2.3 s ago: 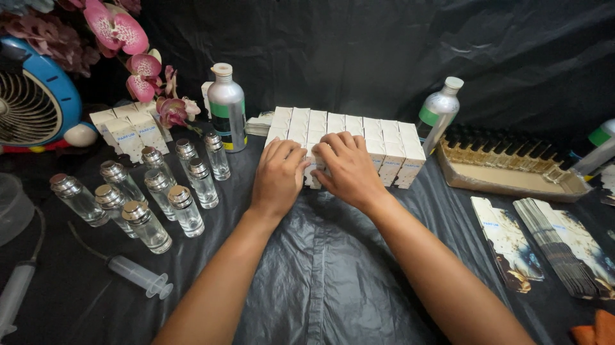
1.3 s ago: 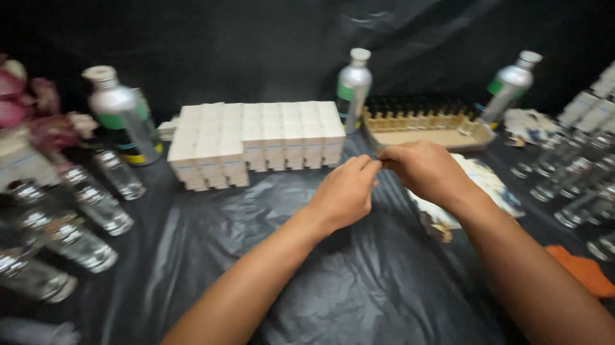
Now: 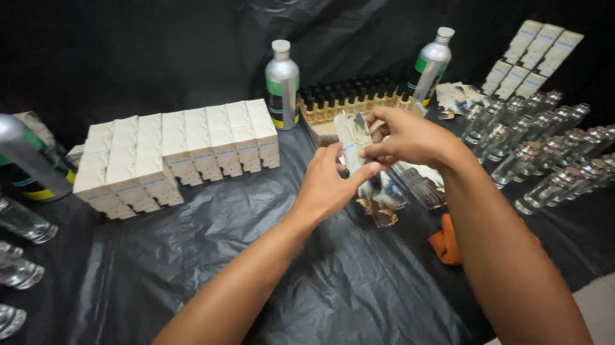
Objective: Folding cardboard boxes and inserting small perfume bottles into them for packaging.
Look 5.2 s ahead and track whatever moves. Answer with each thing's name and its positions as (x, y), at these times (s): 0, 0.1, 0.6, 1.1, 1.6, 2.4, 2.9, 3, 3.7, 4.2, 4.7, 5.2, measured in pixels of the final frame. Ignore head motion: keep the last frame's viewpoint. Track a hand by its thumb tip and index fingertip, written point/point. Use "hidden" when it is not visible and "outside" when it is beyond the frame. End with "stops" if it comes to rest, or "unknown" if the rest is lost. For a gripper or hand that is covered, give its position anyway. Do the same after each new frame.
printed cardboard perfume box: (356, 153) (344, 154) (259, 176) (229, 191) (214, 187) (216, 192) (212, 190) (214, 192) (221, 176) (244, 208) (222, 193) (215, 190)
left hand: (377, 166)/(341, 149) (370, 165)/(330, 143) (283, 179)/(263, 151) (241, 175)/(235, 179) (222, 170)/(218, 173) (220, 169)/(220, 171) (216, 168)/(216, 171) (219, 167)/(217, 171) (165, 167)/(180, 149) (252, 214)/(253, 203) (230, 174)/(229, 184) (223, 167)/(223, 186)
right hand: (359, 153)/(365, 135) (348, 151)/(344, 131) (268, 168)/(267, 138) (243, 166)/(246, 148) (242, 202)/(242, 194) (237, 171)/(241, 160) (242, 194)/(244, 178) (240, 175)/(245, 171) (251, 164)/(249, 154) (244, 174)/(239, 143) (240, 165)/(248, 163) (232, 165)/(239, 166)

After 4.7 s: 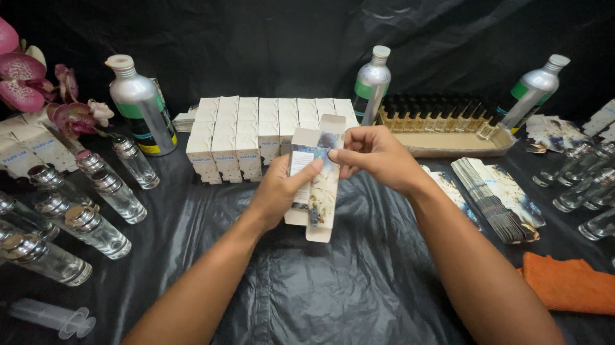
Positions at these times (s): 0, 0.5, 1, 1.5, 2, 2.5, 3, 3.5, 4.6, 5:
printed cardboard perfume box: (315, 179) (310, 175) (297, 175) (289, 175) (292, 175) (300, 180) (306, 179) (309, 175) (315, 176) (316, 175)
left hand: (325, 163)/(320, 173) (319, 156)/(315, 174) (308, 160)/(301, 177) (293, 161)/(288, 176) (300, 162)/(296, 175) (294, 171)/(304, 147) (307, 169)/(305, 156) (316, 173)/(306, 157) (321, 181)/(298, 142) (319, 181)/(297, 144)
right hand: (331, 157)/(338, 157) (326, 156)/(330, 158) (311, 186)/(318, 186) (308, 198)/(312, 196) (310, 179)/(313, 179) (317, 171)/(314, 169) (320, 168)/(315, 161) (307, 94)/(306, 113) (307, 127)/(308, 126) (308, 128)/(306, 127)

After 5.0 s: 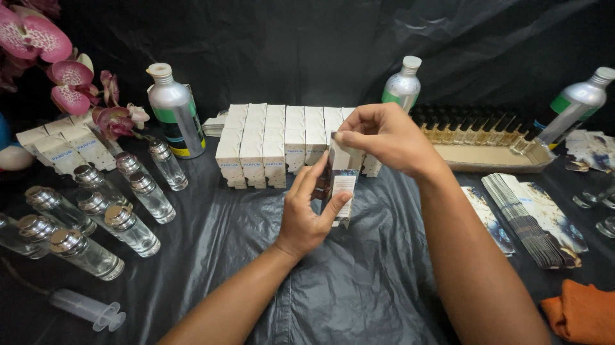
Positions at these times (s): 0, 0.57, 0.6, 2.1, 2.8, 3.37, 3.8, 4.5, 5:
left hand: (346, 193)/(325, 155) (345, 194)/(324, 155) (346, 194)/(324, 155) (347, 195)/(325, 155) (348, 195)/(326, 156) (348, 198)/(321, 154) (337, 191)/(313, 148) (339, 192)/(318, 156) (336, 192)/(316, 159)
right hand: (337, 140)/(335, 138) (334, 140)/(335, 140) (334, 140)/(335, 141) (345, 140)/(338, 139) (336, 143)/(337, 141) (347, 128)/(346, 122) (356, 163)/(335, 151) (332, 159)/(328, 153) (332, 170)/(331, 165)

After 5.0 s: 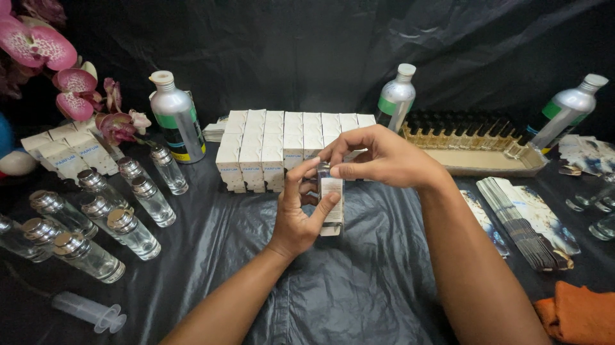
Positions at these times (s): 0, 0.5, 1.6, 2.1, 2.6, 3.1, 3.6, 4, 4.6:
printed cardboard perfume box: (331, 195) (332, 188) (435, 183) (459, 179) (461, 179) (446, 184) (361, 188) (338, 198) (344, 202)
small black-capped perfume bottle: (515, 149) (515, 149) hidden (521, 147) (523, 149) (521, 133) (420, 111) (342, 170) hidden
left hand: (334, 194)/(314, 163) (322, 178)/(294, 171) (443, 197)/(426, 177) (465, 194)/(452, 175) (465, 194)/(454, 175) (451, 202)/(441, 179) (365, 205)/(359, 182) (348, 214)/(335, 188) (349, 217)/(340, 187)
right hand: (329, 174)/(328, 168) (342, 203)/(334, 162) (504, 137)/(508, 133) (528, 149)/(521, 131) (528, 151)/(520, 143) (525, 128)/(525, 121) (423, 100)/(425, 85) (354, 161)/(347, 154) (341, 191)/(346, 192)

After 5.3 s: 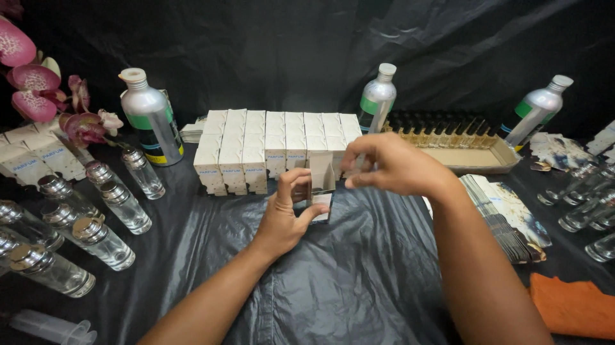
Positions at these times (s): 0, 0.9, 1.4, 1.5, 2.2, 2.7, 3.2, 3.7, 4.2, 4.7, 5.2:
left hand: (327, 207)/(308, 172) (327, 208)/(334, 185) stops
right hand: (348, 182)/(344, 170) (323, 154)/(320, 162) (326, 165)/(320, 163) (327, 165)/(321, 162) (320, 162)/(319, 163) (323, 163)/(320, 162) (328, 166)/(321, 162) (329, 163)/(320, 162) (327, 164)/(320, 164) (326, 165)/(322, 164) (320, 165)/(318, 165)

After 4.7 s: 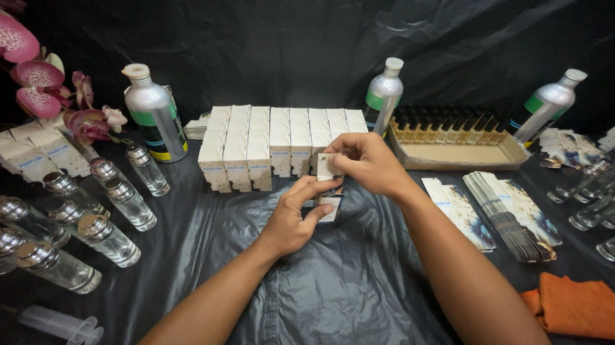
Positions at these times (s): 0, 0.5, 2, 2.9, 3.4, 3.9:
printed cardboard perfume box: (328, 197) (328, 198) (323, 196) (308, 173) (285, 168) (282, 168)
left hand: (333, 205)/(341, 181) (334, 205)/(342, 182) (328, 199)/(320, 184) (292, 177)/(284, 150) (269, 169)/(274, 151) (274, 168)/(274, 152)
right hand: (330, 159)/(325, 158) (323, 159)/(321, 160) (336, 193)/(329, 187) (313, 180)/(311, 161) (290, 171)/(288, 155) (291, 181)/(281, 154)

